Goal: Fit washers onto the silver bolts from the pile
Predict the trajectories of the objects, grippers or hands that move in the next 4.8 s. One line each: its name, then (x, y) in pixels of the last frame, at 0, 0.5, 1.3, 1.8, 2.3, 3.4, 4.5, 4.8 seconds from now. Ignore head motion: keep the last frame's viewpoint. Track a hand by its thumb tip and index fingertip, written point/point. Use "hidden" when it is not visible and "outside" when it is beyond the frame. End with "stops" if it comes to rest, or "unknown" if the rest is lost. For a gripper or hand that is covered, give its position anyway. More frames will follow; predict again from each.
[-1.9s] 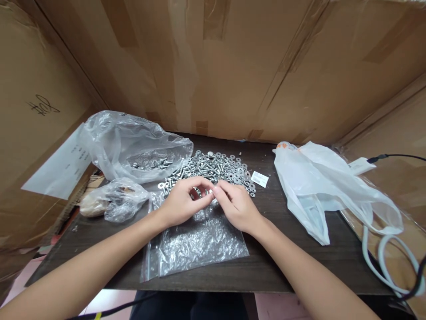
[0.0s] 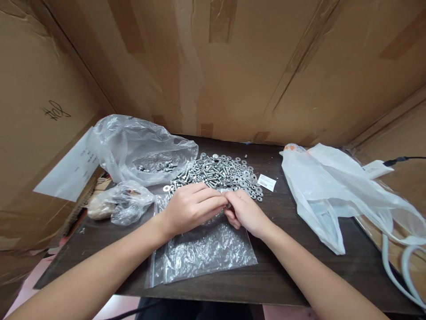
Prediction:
left hand: (222, 205)/(225, 202) (220, 198)/(223, 196) (219, 199)/(222, 198) (217, 197)/(221, 194) (220, 199)/(223, 198) (217, 199)/(219, 196) (219, 202)/(225, 200) (216, 197)/(220, 194)
right hand: (219, 190)/(231, 216) (221, 186)/(229, 211) (222, 185)/(224, 209) (221, 190)/(224, 203) (221, 187)/(227, 211) (222, 189)/(229, 210) (219, 185)/(227, 211) (222, 187)/(225, 203)

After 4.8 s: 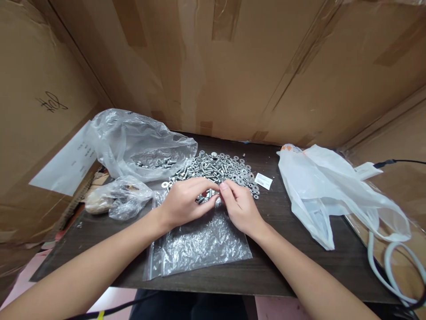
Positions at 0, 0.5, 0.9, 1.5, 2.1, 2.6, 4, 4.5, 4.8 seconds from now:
left hand: (215, 194)/(219, 191) (215, 194)/(219, 194) (217, 198)/(220, 196) (217, 196)/(221, 195) (216, 196)/(220, 194) (216, 193)/(220, 192) (217, 196)/(221, 195) (219, 201)/(223, 200) (215, 193)/(219, 192)
right hand: (221, 184)/(223, 200) (220, 185)/(221, 202) (219, 183)/(225, 212) (221, 185)/(223, 207) (219, 190)/(222, 203) (221, 185)/(218, 194) (221, 186)/(222, 200) (218, 186)/(225, 211) (218, 189)/(220, 196)

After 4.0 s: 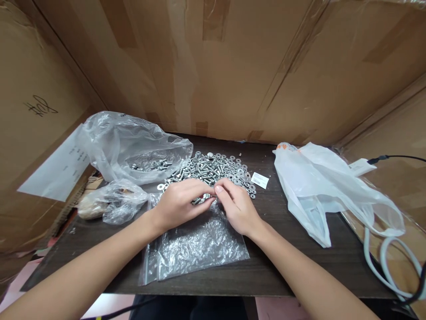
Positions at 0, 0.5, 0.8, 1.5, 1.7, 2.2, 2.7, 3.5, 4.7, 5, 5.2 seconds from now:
silver bolt: hidden hidden (211, 192) (212, 195) (213, 197) hidden hidden (216, 200) (215, 200) (214, 200) (211, 192)
silver washer: hidden hidden (215, 192) (215, 194) (216, 197) hidden hidden (219, 200) stops
right hand: (216, 187)/(217, 201) (214, 187)/(221, 212) (213, 190)/(216, 197) (215, 189)/(221, 203) (213, 187)/(219, 207) (212, 189)/(217, 203) (212, 192)/(214, 198) (215, 186)/(222, 211) (212, 191)/(216, 203) (213, 184)/(223, 211) (214, 188)/(217, 200)

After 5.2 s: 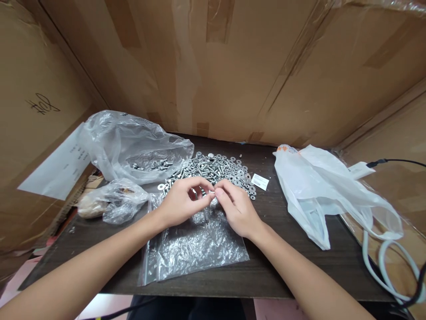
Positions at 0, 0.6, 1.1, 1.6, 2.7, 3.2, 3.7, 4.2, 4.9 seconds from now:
silver bolt: (212, 193) (214, 197) (214, 199) (215, 201) hidden hidden hidden hidden (217, 203)
left hand: (212, 196)/(214, 195) (212, 198)/(215, 196) (212, 200)/(216, 199) (213, 201)/(218, 200) (212, 198)/(216, 197) (213, 199)/(215, 198) (213, 201)/(217, 200) (211, 198)/(215, 196) (215, 204)/(220, 202)
right hand: (215, 189)/(218, 201) (216, 185)/(217, 204) (214, 186)/(218, 213) (214, 186)/(223, 213) (214, 189)/(222, 209) (215, 191)/(217, 202) (214, 187)/(219, 212) (214, 187)/(218, 207) (215, 186)/(223, 213)

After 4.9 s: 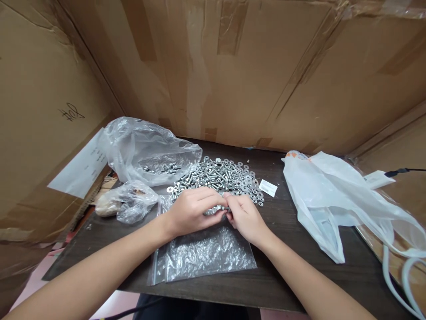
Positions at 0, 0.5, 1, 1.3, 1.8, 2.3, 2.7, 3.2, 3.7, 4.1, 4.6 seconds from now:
silver bolt: (225, 208) (222, 205) hidden hidden hidden (219, 200) (221, 204) (221, 203) stops
silver washer: (228, 208) (225, 205) hidden hidden hidden hidden (225, 202) (224, 202) (224, 202) (223, 198) hidden
left hand: (223, 209)/(228, 207) (221, 205)/(225, 204) (220, 203)/(223, 202) (222, 207)/(227, 205) (221, 207)/(225, 205) (217, 201)/(221, 199) (220, 205)/(224, 203) (222, 207)/(225, 206) (218, 203)/(224, 199) stops
right hand: (223, 190)/(230, 218) (222, 192)/(228, 216) (223, 196)/(223, 208) (222, 190)/(228, 221) (222, 190)/(227, 218) (222, 195)/(224, 211) (224, 192)/(225, 215) (220, 192)/(229, 220) (222, 189)/(224, 214) (223, 191)/(224, 207) (223, 194)/(224, 206)

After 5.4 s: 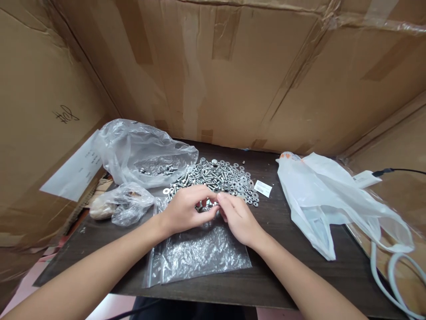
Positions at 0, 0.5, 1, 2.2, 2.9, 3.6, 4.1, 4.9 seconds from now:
left hand: (215, 204)/(219, 203) (213, 202)/(218, 198) (215, 207)/(221, 206) (133, 190)/(136, 183) (99, 184)/(96, 185) (110, 207)/(123, 192) (110, 217)/(123, 196) (126, 210)/(125, 198)
right hand: (217, 193)/(222, 214) (216, 197)/(220, 206) (218, 190)/(224, 220) (218, 196)/(225, 212) (216, 198)/(223, 215) (215, 200)/(223, 216) stops

